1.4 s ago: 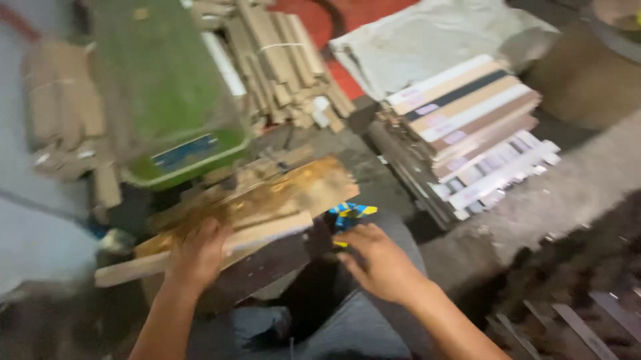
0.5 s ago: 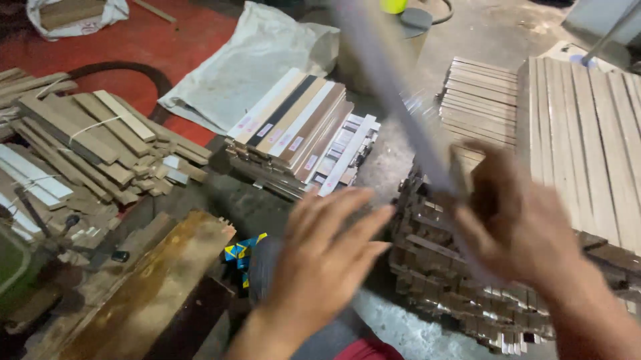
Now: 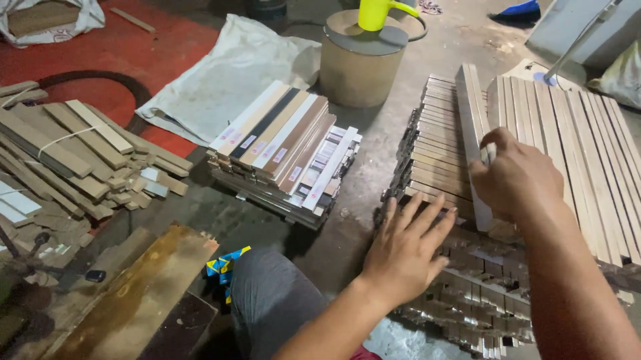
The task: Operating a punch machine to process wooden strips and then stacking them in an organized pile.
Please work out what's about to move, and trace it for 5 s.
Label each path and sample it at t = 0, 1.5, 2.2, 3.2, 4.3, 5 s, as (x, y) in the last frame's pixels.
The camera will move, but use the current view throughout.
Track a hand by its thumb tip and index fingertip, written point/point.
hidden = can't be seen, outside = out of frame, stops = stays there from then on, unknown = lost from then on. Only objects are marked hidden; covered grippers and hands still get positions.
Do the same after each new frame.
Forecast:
white-faced wooden strip: (330, 168) (330, 168) (242, 208) (66, 341) (47, 347) (44, 344)
left hand: (448, 260)/(455, 213) (205, 267)/(210, 261) (183, 323)/(173, 306) outside (83, 342)/(63, 343) (76, 342)/(55, 346)
right hand: (474, 161)/(487, 144) (318, 205)/(320, 208) (236, 268)/(243, 261) (164, 248)/(167, 240) (108, 266)/(119, 273) outside

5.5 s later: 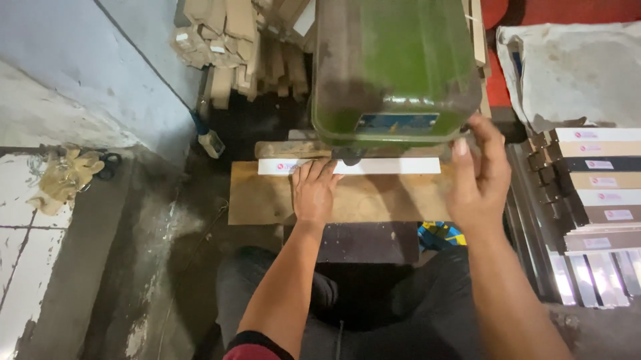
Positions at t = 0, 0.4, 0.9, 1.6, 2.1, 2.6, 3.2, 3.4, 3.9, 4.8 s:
white-faced wooden strip: (350, 167) (349, 166) (350, 166) (351, 166) (351, 165) (392, 167) stops
machine lever with black knob: (467, 127) (448, 146) (469, 122) (428, 164) (428, 164) (428, 164) (428, 164) (429, 165) (425, 161) (448, 149)
left hand: (344, 174)/(335, 161) (344, 174)/(336, 161) (343, 175)/(337, 166) (343, 177)/(337, 165) (271, 170)/(257, 170) (306, 169)/(303, 168) (307, 172)/(299, 160) (333, 180)/(333, 166) (330, 185)/(334, 167) (334, 185)/(339, 168)
right hand: (465, 146)/(470, 118) (441, 170)/(453, 145) (465, 128)/(466, 114) (449, 164)/(438, 164) (441, 171)/(444, 172) (481, 172)/(479, 173) (480, 164)/(482, 158) (443, 166)/(433, 164) (412, 111)/(405, 122) (441, 171)/(446, 148)

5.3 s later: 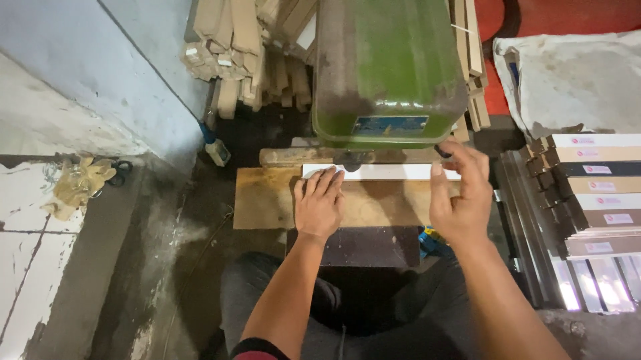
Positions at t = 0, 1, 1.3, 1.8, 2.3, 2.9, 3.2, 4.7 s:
white-faced wooden strip: (393, 172) (392, 172) (397, 173) (431, 172) (428, 172) (427, 174) (427, 173) (428, 181)
machine lever with black knob: (443, 150) (430, 169) (424, 168) (424, 168) (424, 168) (422, 167) (426, 156) (443, 151)
left hand: (337, 190)/(343, 173) (337, 190)/(341, 174) (320, 180)/(312, 167) (347, 195)/(349, 179) (342, 194)/(346, 178) stops
right hand: (439, 165)/(439, 147) (447, 169)/(437, 181) (483, 179)/(489, 181) (514, 177)/(506, 185) (508, 176)/(507, 181) (423, 173)/(420, 179) (406, 147)/(405, 159) (446, 166)/(444, 150)

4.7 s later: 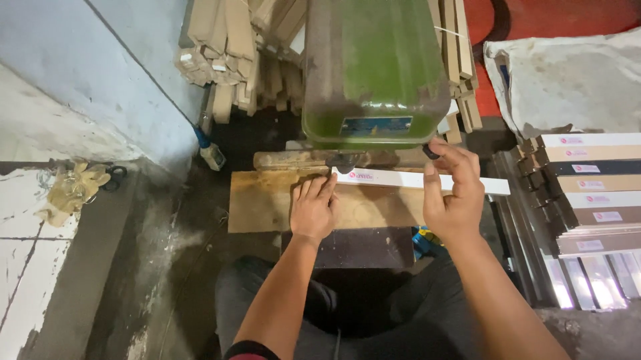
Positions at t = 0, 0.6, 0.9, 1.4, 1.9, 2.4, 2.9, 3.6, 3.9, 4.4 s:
white-faced wooden strip: (419, 181) (417, 173) (418, 173) (418, 174) (310, 181) (306, 176) stops
machine lever with black knob: (431, 150) (414, 169) (408, 159) (413, 167) (413, 167) (413, 167) (413, 167) (414, 168) (407, 159) (425, 161)
left hand: (331, 193)/(336, 176) (333, 199)/(335, 178) (332, 197)/(335, 179) (329, 194)/(333, 177) (226, 196)/(222, 181) (225, 195)/(217, 182) (339, 198)/(334, 173) stops
right hand: (433, 165)/(431, 149) (433, 81)/(436, 59) (416, 155)/(416, 142) (505, 174)/(507, 171) (395, 188)/(396, 181) (388, 179)/(389, 174) (386, 178)/(388, 174) (420, 166)/(407, 177) (405, 161)/(403, 180) (416, 76)/(407, 76)

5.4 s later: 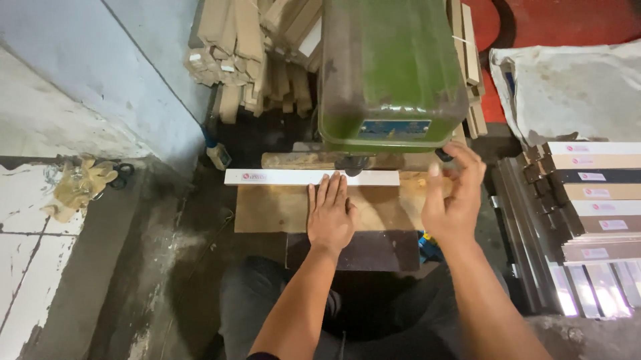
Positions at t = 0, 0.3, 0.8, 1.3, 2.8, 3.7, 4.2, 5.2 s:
white-faced wooden strip: (311, 177) (313, 177) (313, 177) (313, 177) (275, 179) stops
machine lever with black knob: (444, 154) (467, 125) (439, 152) (421, 173) (420, 172) (439, 162) (461, 131) (473, 117)
left hand: (349, 202)/(343, 177) (349, 202)/(344, 176) (349, 202)/(344, 177) (314, 187)/(303, 173) (349, 199)/(339, 175) stops
right hand: (434, 167)/(445, 149) (461, 128)/(468, 110) (432, 130)/(426, 127) (399, 189)/(400, 190) (443, 172)/(424, 182) (422, 80)/(423, 69) (462, 137)/(455, 118) (461, 113)/(473, 98)

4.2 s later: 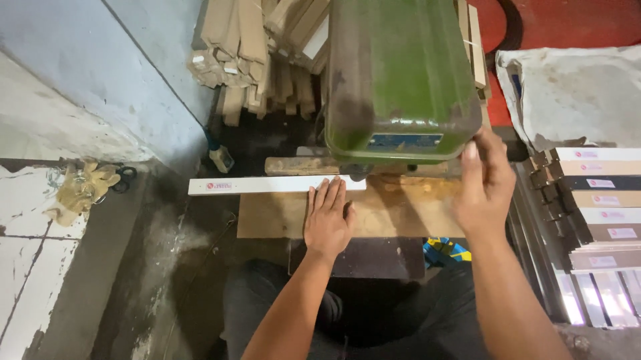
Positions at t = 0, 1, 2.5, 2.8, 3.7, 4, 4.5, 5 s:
white-faced wooden strip: (277, 184) (279, 182) (306, 191) (399, 196) (415, 185) stops
machine lever with black knob: (471, 142) (483, 127) (432, 180) (432, 180) (432, 180) (429, 177) (422, 175) (431, 172)
left hand: (352, 204)/(343, 181) (354, 206)/(345, 181) (226, 191)/(211, 190) (317, 204)/(313, 191) (347, 185)/(346, 177) stops
right hand: (472, 147)/(465, 128) (471, 123)/(484, 107) (396, 197)/(391, 192) (486, 194)/(486, 193) (464, 174)/(457, 171) (431, 180)/(429, 177) (422, 177)/(423, 175) (415, 161)/(413, 161)

